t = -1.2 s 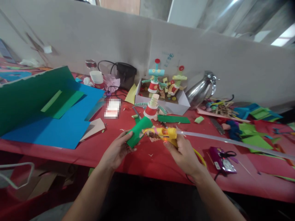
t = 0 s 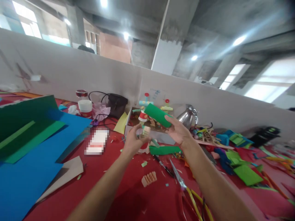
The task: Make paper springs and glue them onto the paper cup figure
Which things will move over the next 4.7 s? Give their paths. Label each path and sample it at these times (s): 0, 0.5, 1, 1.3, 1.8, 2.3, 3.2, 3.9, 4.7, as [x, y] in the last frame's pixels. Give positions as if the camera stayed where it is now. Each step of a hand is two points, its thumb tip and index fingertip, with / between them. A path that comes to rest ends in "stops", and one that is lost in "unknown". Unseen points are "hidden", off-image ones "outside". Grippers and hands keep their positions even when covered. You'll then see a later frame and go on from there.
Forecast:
green paper tube: [159, 115] [152, 123] [149, 126] [150, 125] [149, 129] [151, 124] [149, 126] [146, 131] [152, 127]
red and white paper cup figure: [145, 140] [145, 140] [145, 143] [145, 143] [145, 144] [144, 141] [143, 142] [145, 145] [149, 147]
left hand: [150, 136]/[142, 125] [150, 137]/[147, 133] [150, 137]/[147, 135] [149, 138]/[146, 134] [147, 138]/[145, 140] [145, 140]/[143, 133] [149, 139]/[141, 130] [148, 138]/[144, 137] unknown
right hand: [165, 116]/[165, 115] [158, 126]/[158, 118] [154, 130]/[154, 121] [155, 129]/[154, 121] [153, 134]/[152, 124] [155, 130]/[153, 120] [149, 132]/[147, 119] [149, 135]/[141, 126] [176, 123]/[170, 115]

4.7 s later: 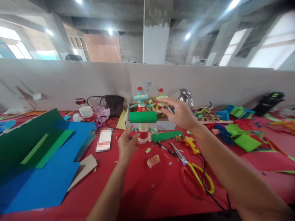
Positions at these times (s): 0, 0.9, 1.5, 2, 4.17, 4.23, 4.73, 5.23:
green paper tube: [143, 117] [143, 117] [144, 118] [144, 121] [143, 116] [143, 116] [142, 115] [141, 110]
red and white paper cup figure: [143, 134] [144, 135] [143, 133] [143, 134] [144, 135] [144, 135] [144, 132] [142, 127]
right hand: [162, 110]/[157, 103] [147, 124]/[144, 112] [147, 123]/[140, 112] [146, 124]/[139, 115] [161, 186]/[152, 182] [161, 187]/[152, 182] [154, 175]/[152, 161] [154, 168]/[149, 160]

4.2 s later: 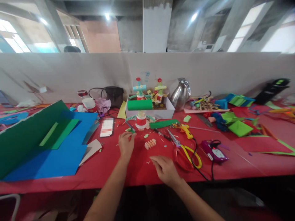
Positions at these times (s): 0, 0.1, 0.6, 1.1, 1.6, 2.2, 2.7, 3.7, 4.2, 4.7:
red and white paper cup figure: [141, 122] [141, 122] [141, 120] [139, 116] [138, 117] stops
peach paper spring: [150, 144] [150, 144] [150, 145] [148, 146] [147, 147] [145, 158] [159, 136] [162, 134] stops
small round green paper piece: [131, 134] [131, 134] [131, 134] [131, 134] [131, 134] [131, 134] [131, 134] [135, 140] [138, 139] [138, 137]
left hand: [135, 134]/[135, 136] [134, 134]/[135, 135] [146, 126]/[140, 121] [142, 122]/[136, 118] [141, 123]/[135, 118] [119, 139]/[117, 135] [125, 139]/[127, 138] [134, 143]/[135, 139] [137, 139]/[136, 138] [136, 136]/[137, 134]
right hand: [155, 162]/[147, 159] [154, 163]/[147, 160] [149, 154]/[148, 143] [150, 150]/[146, 144] [150, 150]/[145, 146] [149, 163]/[141, 157] [160, 140]/[156, 132] [142, 143]/[140, 138] [141, 140]/[138, 137] [140, 136]/[140, 136]

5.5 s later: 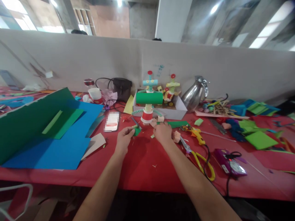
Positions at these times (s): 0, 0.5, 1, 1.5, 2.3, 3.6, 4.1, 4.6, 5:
small round green paper piece: [137, 131] [140, 132] [141, 134] [144, 136] [138, 133] [140, 134] [142, 133] [143, 133] [141, 132]
peach paper square: [153, 123] [153, 128] [149, 136] [149, 136] [150, 138] [147, 137] stops
red and yellow scissors: [189, 151] [189, 151] [189, 151] [189, 151] [189, 151] [188, 151] [195, 149] [220, 136] [188, 157]
left hand: [137, 129]/[135, 130] [140, 131]/[138, 133] [141, 133]/[139, 133] [144, 134]/[143, 133] [138, 131]/[136, 129] [141, 134]/[140, 133] [142, 133]/[140, 132] [143, 134]/[141, 133] [141, 132]/[139, 132]
right hand: [156, 128]/[157, 128] [159, 133]/[158, 133] [156, 135]/[157, 133] [156, 135]/[156, 132] [159, 135]/[157, 133] [194, 161]/[191, 153] [201, 157]/[201, 150] [214, 142]/[215, 138] [198, 161]/[194, 168]

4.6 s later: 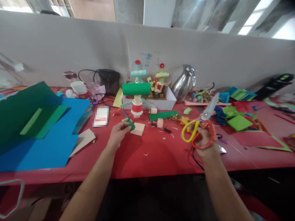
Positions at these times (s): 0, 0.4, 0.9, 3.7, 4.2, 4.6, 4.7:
small round green paper piece: [132, 126] [130, 124] [124, 123] [116, 126] stops
red and yellow scissors: [203, 122] [175, 143] [157, 141] hidden hidden hidden [126, 132]
left hand: [133, 126]/[131, 126] [130, 125]/[128, 125] [125, 124]/[122, 124] [117, 125]/[114, 126] [115, 125]/[113, 126] stops
right hand: [198, 127]/[199, 124] [183, 145]/[179, 152] [154, 149]/[152, 141] unknown

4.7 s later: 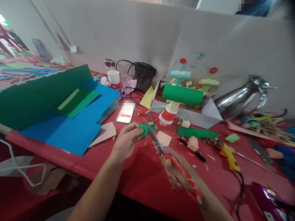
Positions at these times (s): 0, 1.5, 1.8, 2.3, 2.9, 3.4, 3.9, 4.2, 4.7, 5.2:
small round green paper piece: [143, 130] [143, 126] [143, 129] [145, 131] [147, 134] [149, 135] [145, 134] [144, 127] [152, 126] [157, 129]
small green paper scrap: hidden [153, 128] [153, 128] [153, 128] [153, 128] [153, 128] [153, 128] [147, 139] [158, 128] [158, 130]
red and yellow scissors: [165, 154] hidden [173, 152] [189, 149] [193, 152] [176, 152] [177, 156] [180, 162] stops
left hand: [144, 129]/[141, 129] [135, 120]/[141, 126] [146, 132]/[143, 129] [149, 133]/[147, 135] [147, 136]/[153, 131] [145, 136]/[148, 133] [144, 132]/[145, 130] [145, 125]/[143, 124] [151, 127]/[150, 120] [156, 132]/[155, 125]

